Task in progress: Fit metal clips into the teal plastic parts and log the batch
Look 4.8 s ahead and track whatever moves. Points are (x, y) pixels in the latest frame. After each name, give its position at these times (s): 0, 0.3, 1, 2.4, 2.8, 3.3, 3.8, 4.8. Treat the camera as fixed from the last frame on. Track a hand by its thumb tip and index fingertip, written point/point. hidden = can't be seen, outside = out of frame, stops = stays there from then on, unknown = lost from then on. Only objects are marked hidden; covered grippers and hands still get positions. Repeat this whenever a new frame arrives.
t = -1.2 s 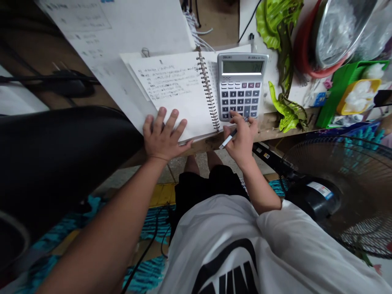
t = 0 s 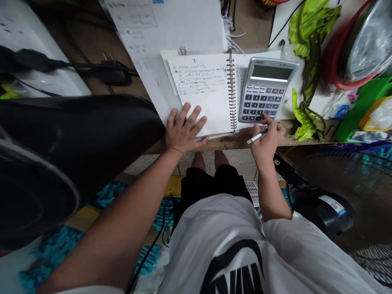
black and white pen: (259, 136) (250, 139) (250, 135) (252, 137) (252, 139) (255, 140) (252, 140) (252, 139)
right hand: (256, 127)/(259, 124) (245, 130)/(246, 127) (248, 125)/(249, 121) (249, 126)/(249, 122) (252, 130)/(252, 127) (251, 127)/(251, 124) (248, 131)/(249, 128) (247, 131)/(246, 127)

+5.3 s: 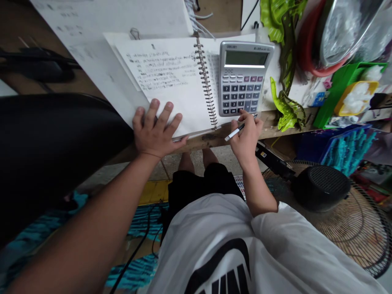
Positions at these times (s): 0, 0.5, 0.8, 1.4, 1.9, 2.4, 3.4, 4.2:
black and white pen: (238, 130) (235, 128) (245, 127) (250, 125) (252, 129) (245, 129) (228, 136) (239, 129)
left hand: (182, 139)/(180, 114) (187, 142)/(181, 114) (188, 140)/(183, 114) stops
right hand: (235, 121)/(235, 118) (232, 115)/(233, 104) (245, 117)/(247, 110) (249, 117)/(250, 114) (252, 117)/(251, 119) (246, 124)/(245, 115) (226, 127)/(224, 115) (235, 119)/(234, 116)

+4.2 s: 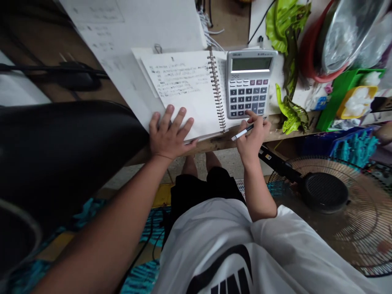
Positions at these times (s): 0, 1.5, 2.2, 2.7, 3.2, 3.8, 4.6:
black and white pen: (246, 131) (255, 132) (248, 147) (232, 123) (218, 104) (212, 105) (218, 102)
left hand: (199, 143)/(193, 119) (196, 138)/(189, 119) (198, 142)/(191, 119) (201, 130)/(202, 111) (202, 123)/(205, 103) stops
right hand: (242, 122)/(241, 119) (254, 126)/(256, 123) (246, 134)/(243, 131) (213, 107)/(206, 105) (194, 87)/(198, 97) (192, 90)/(194, 97) (198, 86)/(199, 95)

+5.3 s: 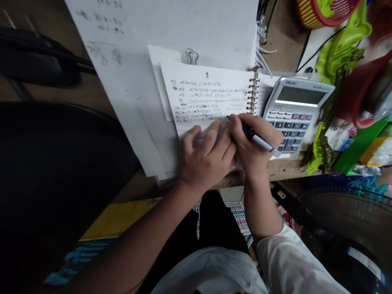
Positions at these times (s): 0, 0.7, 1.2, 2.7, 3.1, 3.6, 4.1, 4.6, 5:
black and white pen: (252, 136) (254, 138) (263, 136) (259, 136) (260, 137) (262, 137) stops
right hand: (233, 116)/(229, 122) (234, 116)/(232, 125) (244, 113)/(238, 122) (241, 114)/(237, 122) (241, 114)/(237, 124) (242, 113)/(239, 123) (248, 111)/(243, 122) stops

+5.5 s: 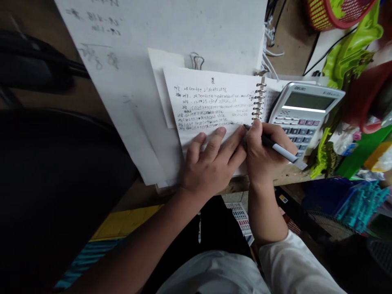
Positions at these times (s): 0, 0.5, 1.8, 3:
right hand: (256, 118)/(250, 130) (260, 119)/(253, 132) (258, 118)/(251, 130) (261, 121)/(254, 119)

